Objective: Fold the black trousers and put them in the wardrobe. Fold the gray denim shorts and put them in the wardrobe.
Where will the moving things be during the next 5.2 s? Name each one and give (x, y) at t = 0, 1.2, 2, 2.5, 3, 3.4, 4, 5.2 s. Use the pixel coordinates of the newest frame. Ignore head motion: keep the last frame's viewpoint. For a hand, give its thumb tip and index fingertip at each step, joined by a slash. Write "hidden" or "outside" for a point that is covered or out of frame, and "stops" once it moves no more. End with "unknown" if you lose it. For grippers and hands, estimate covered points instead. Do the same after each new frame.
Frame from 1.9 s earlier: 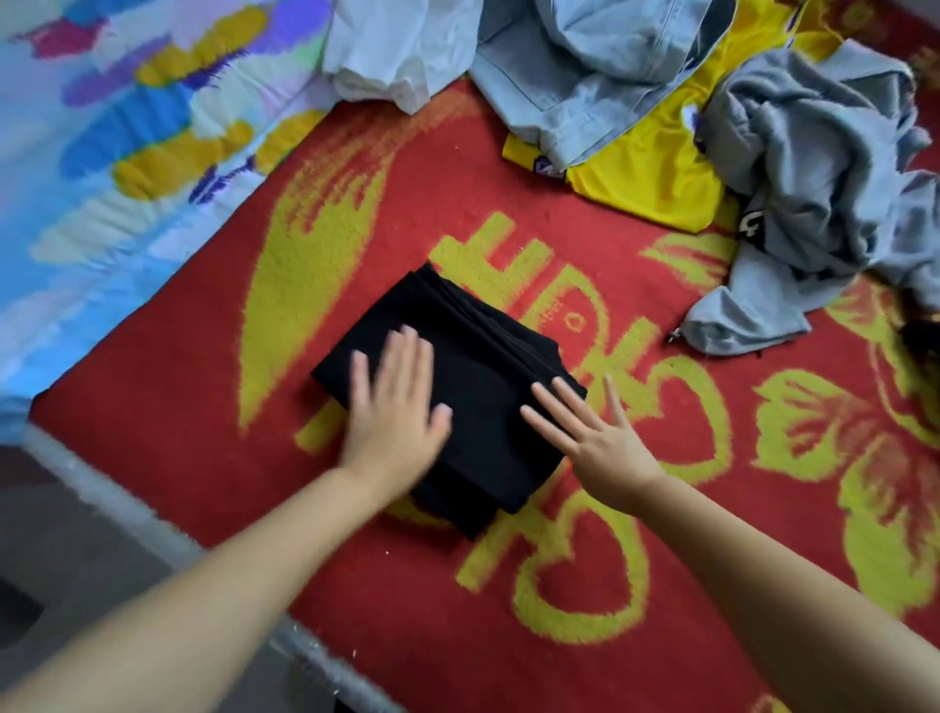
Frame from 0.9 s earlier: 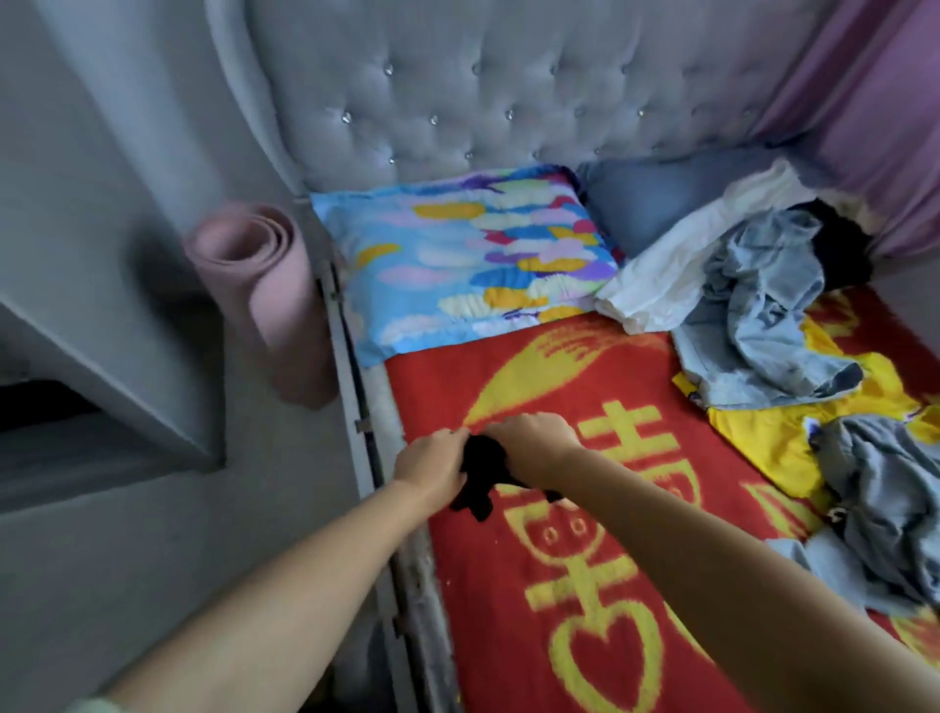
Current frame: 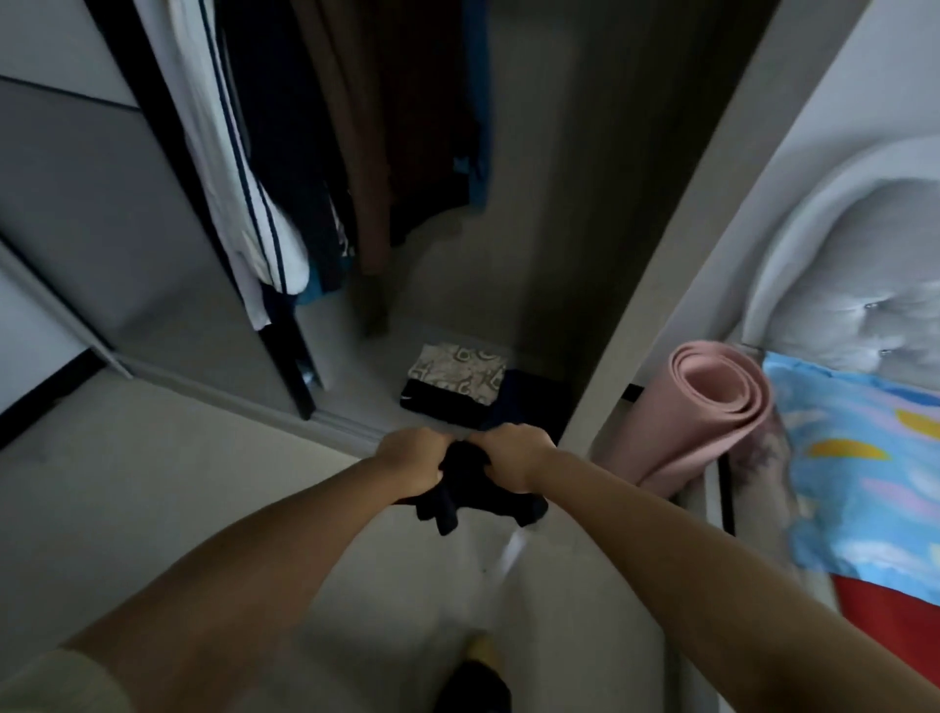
black trousers: (467, 488) (525, 376) (525, 399) (512, 354) (512, 354) (512, 354) hidden hidden
left hand: (441, 460)/(449, 453) (517, 397)/(530, 384) (504, 439)/(523, 421) (520, 331)/(524, 327) (515, 239)/(515, 233) (513, 241)/(520, 232) (713, 454)/(710, 452) outside
right hand: (482, 456)/(465, 447) (529, 404)/(531, 386) (520, 444)/(524, 419) (530, 335)/(537, 342) (542, 243)/(552, 254) (545, 255)/(555, 271) (778, 536)/(765, 565) outside

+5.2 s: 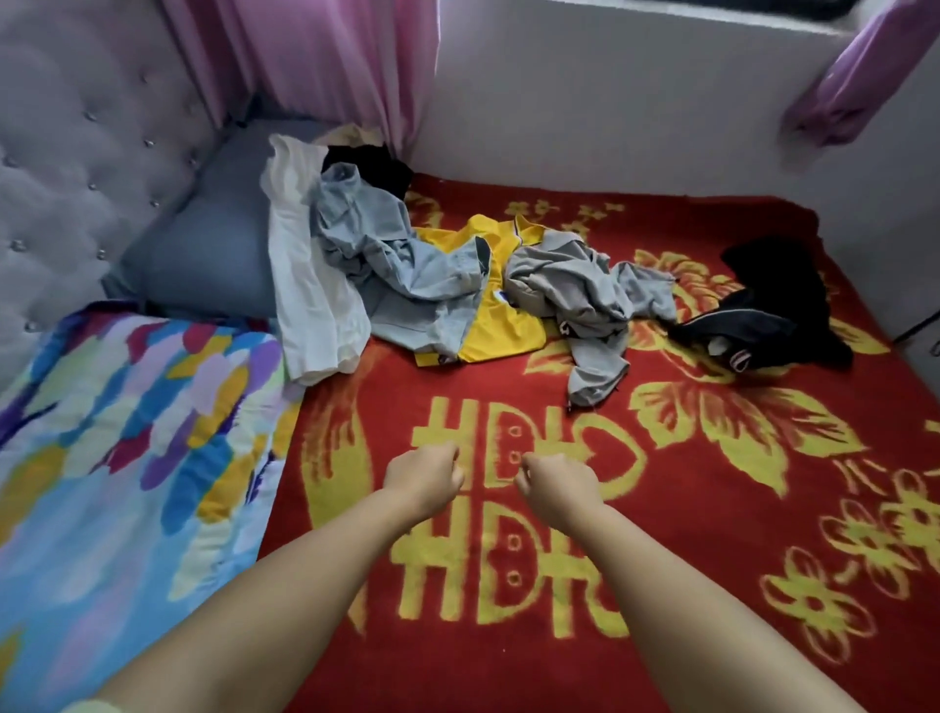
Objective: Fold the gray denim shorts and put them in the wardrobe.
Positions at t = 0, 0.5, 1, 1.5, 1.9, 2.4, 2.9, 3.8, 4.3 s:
gray-blue denim shorts: (399, 268) (399, 268) (420, 294) (415, 345) (466, 447) (475, 477) (518, 510) (523, 435) (639, 307)
left hand: (455, 457)/(453, 453) (420, 400)/(418, 387) (413, 343)/(420, 337) (414, 421)/(422, 411) (540, 570)/(542, 573) (375, 469)/(369, 469) (393, 404)/(392, 381) (434, 303)/(439, 319) (673, 110)/(655, 115)
right hand: (521, 461)/(532, 480) (455, 429)/(455, 409) (454, 432)/(455, 415) (508, 430)/(512, 420) (479, 422)/(482, 402) (539, 505)/(545, 502) (448, 423)/(460, 412) (624, 306)/(620, 307) outside

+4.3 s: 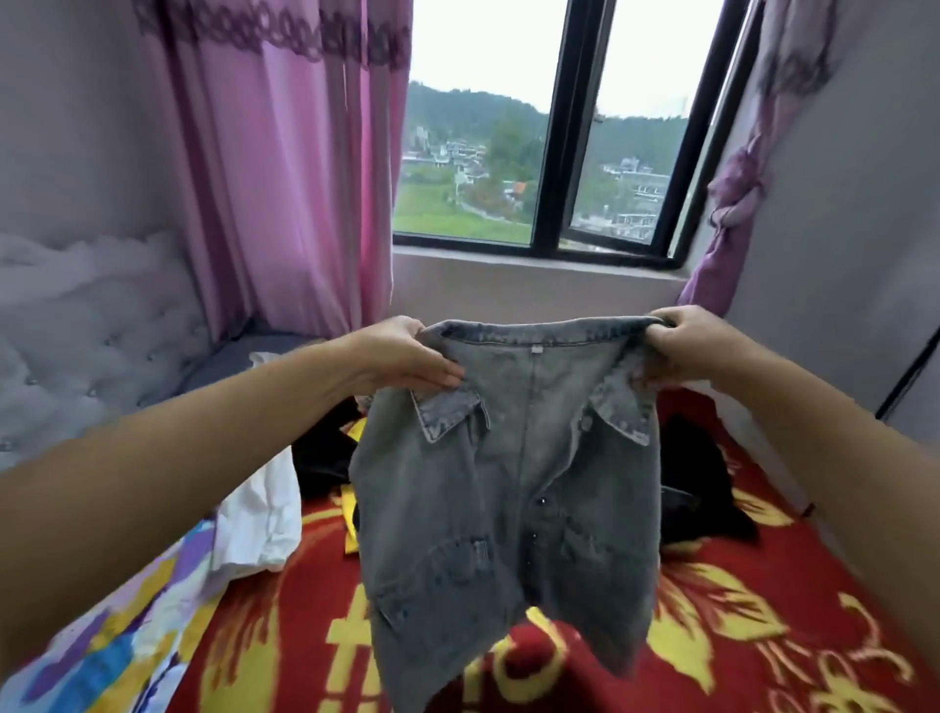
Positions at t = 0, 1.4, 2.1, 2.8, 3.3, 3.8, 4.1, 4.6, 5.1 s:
gray-blue denim shorts: (511, 485) (488, 503) (495, 454) (488, 468) (431, 425) (419, 671) (420, 627) stops
left hand: (456, 369)/(454, 368) (483, 285)/(478, 289) (523, 203)/(506, 92) (453, 309)/(472, 295) (397, 442)/(408, 416) outside (394, 656)/(392, 622) outside/(414, 694) outside
right hand: (642, 335)/(627, 345) (482, 259)/(494, 261) (571, 276)/(515, 235) (569, 391)/(566, 394) (519, 446)/(514, 449) outside (487, 709)/(485, 706) outside/(446, 694) outside

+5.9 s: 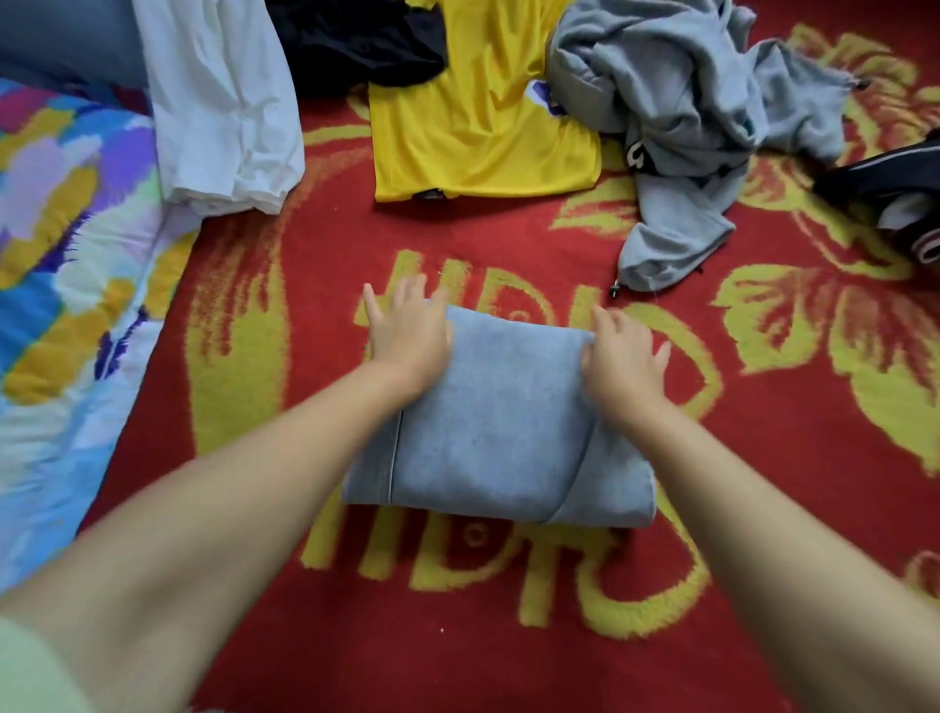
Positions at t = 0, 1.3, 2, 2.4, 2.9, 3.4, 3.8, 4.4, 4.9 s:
gray-blue denim shorts: (502, 419) (501, 417) (438, 360) hidden hidden hidden hidden hidden outside
left hand: (440, 323)/(442, 290) (428, 525)/(472, 468) (337, 388)/(403, 305) outside unknown
right hand: (591, 347)/(591, 312) (544, 564)/(522, 473) (575, 390)/(496, 314) outside unknown

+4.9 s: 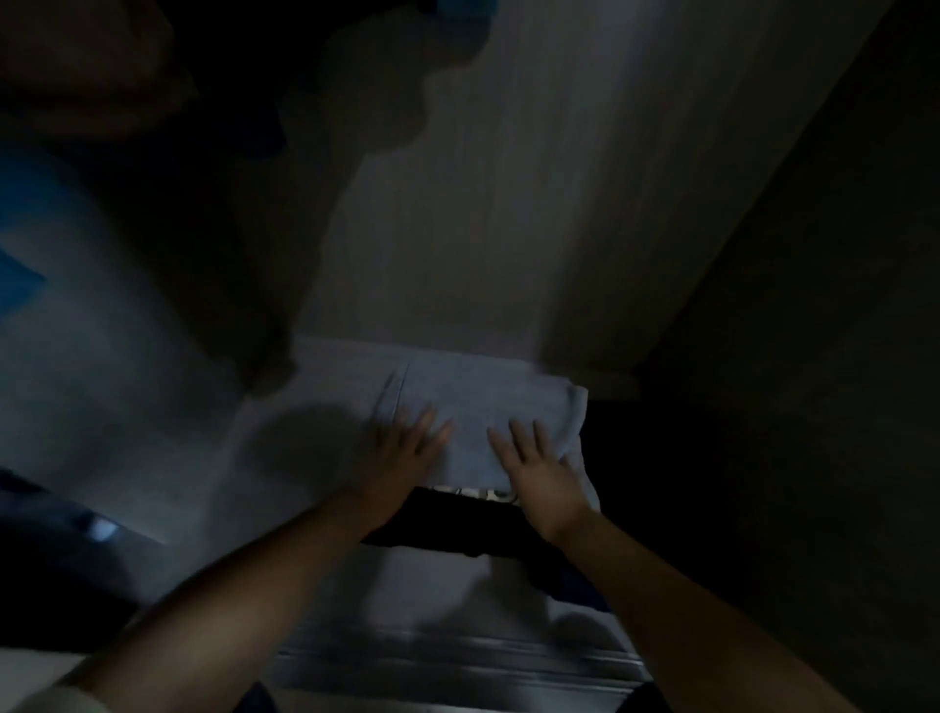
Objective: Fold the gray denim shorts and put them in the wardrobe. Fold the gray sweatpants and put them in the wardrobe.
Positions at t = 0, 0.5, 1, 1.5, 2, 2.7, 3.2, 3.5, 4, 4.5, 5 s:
gray-blue denim shorts: (477, 423) (467, 449) (472, 449) (477, 369) (477, 369) (477, 369) hidden hidden hidden hidden hidden
left hand: (406, 479)/(443, 432) (446, 468)/(449, 424) (458, 453)/(454, 416) (483, 316)/(477, 293) outside unknown
right hand: (505, 488)/(494, 422) (487, 454)/(490, 408) (506, 450)/(518, 414) (525, 320)/(538, 324) outside unknown

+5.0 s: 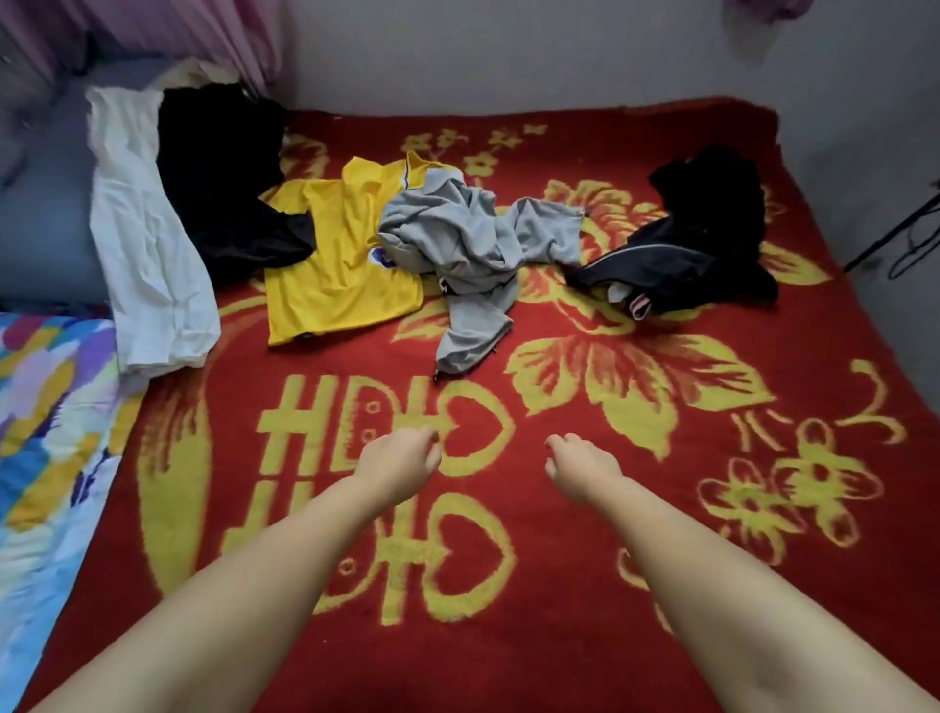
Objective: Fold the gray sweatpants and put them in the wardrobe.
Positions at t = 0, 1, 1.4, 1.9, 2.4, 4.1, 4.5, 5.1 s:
gray sweatpants: (470, 247) (471, 262) (474, 337) (443, 440) (447, 490) (303, 312) (249, 337) (267, 296)
left hand: (435, 437)/(434, 437) (469, 331)/(481, 325) (435, 466)/(442, 472) (307, 572)/(312, 585) (321, 481)/(319, 458) outside outside unknown
right hand: (549, 450)/(550, 439) (514, 428)/(513, 411) (520, 417)/(521, 404) (425, 468)/(435, 412) (549, 508)/(559, 504) (339, 225)/(437, 233) outside outside

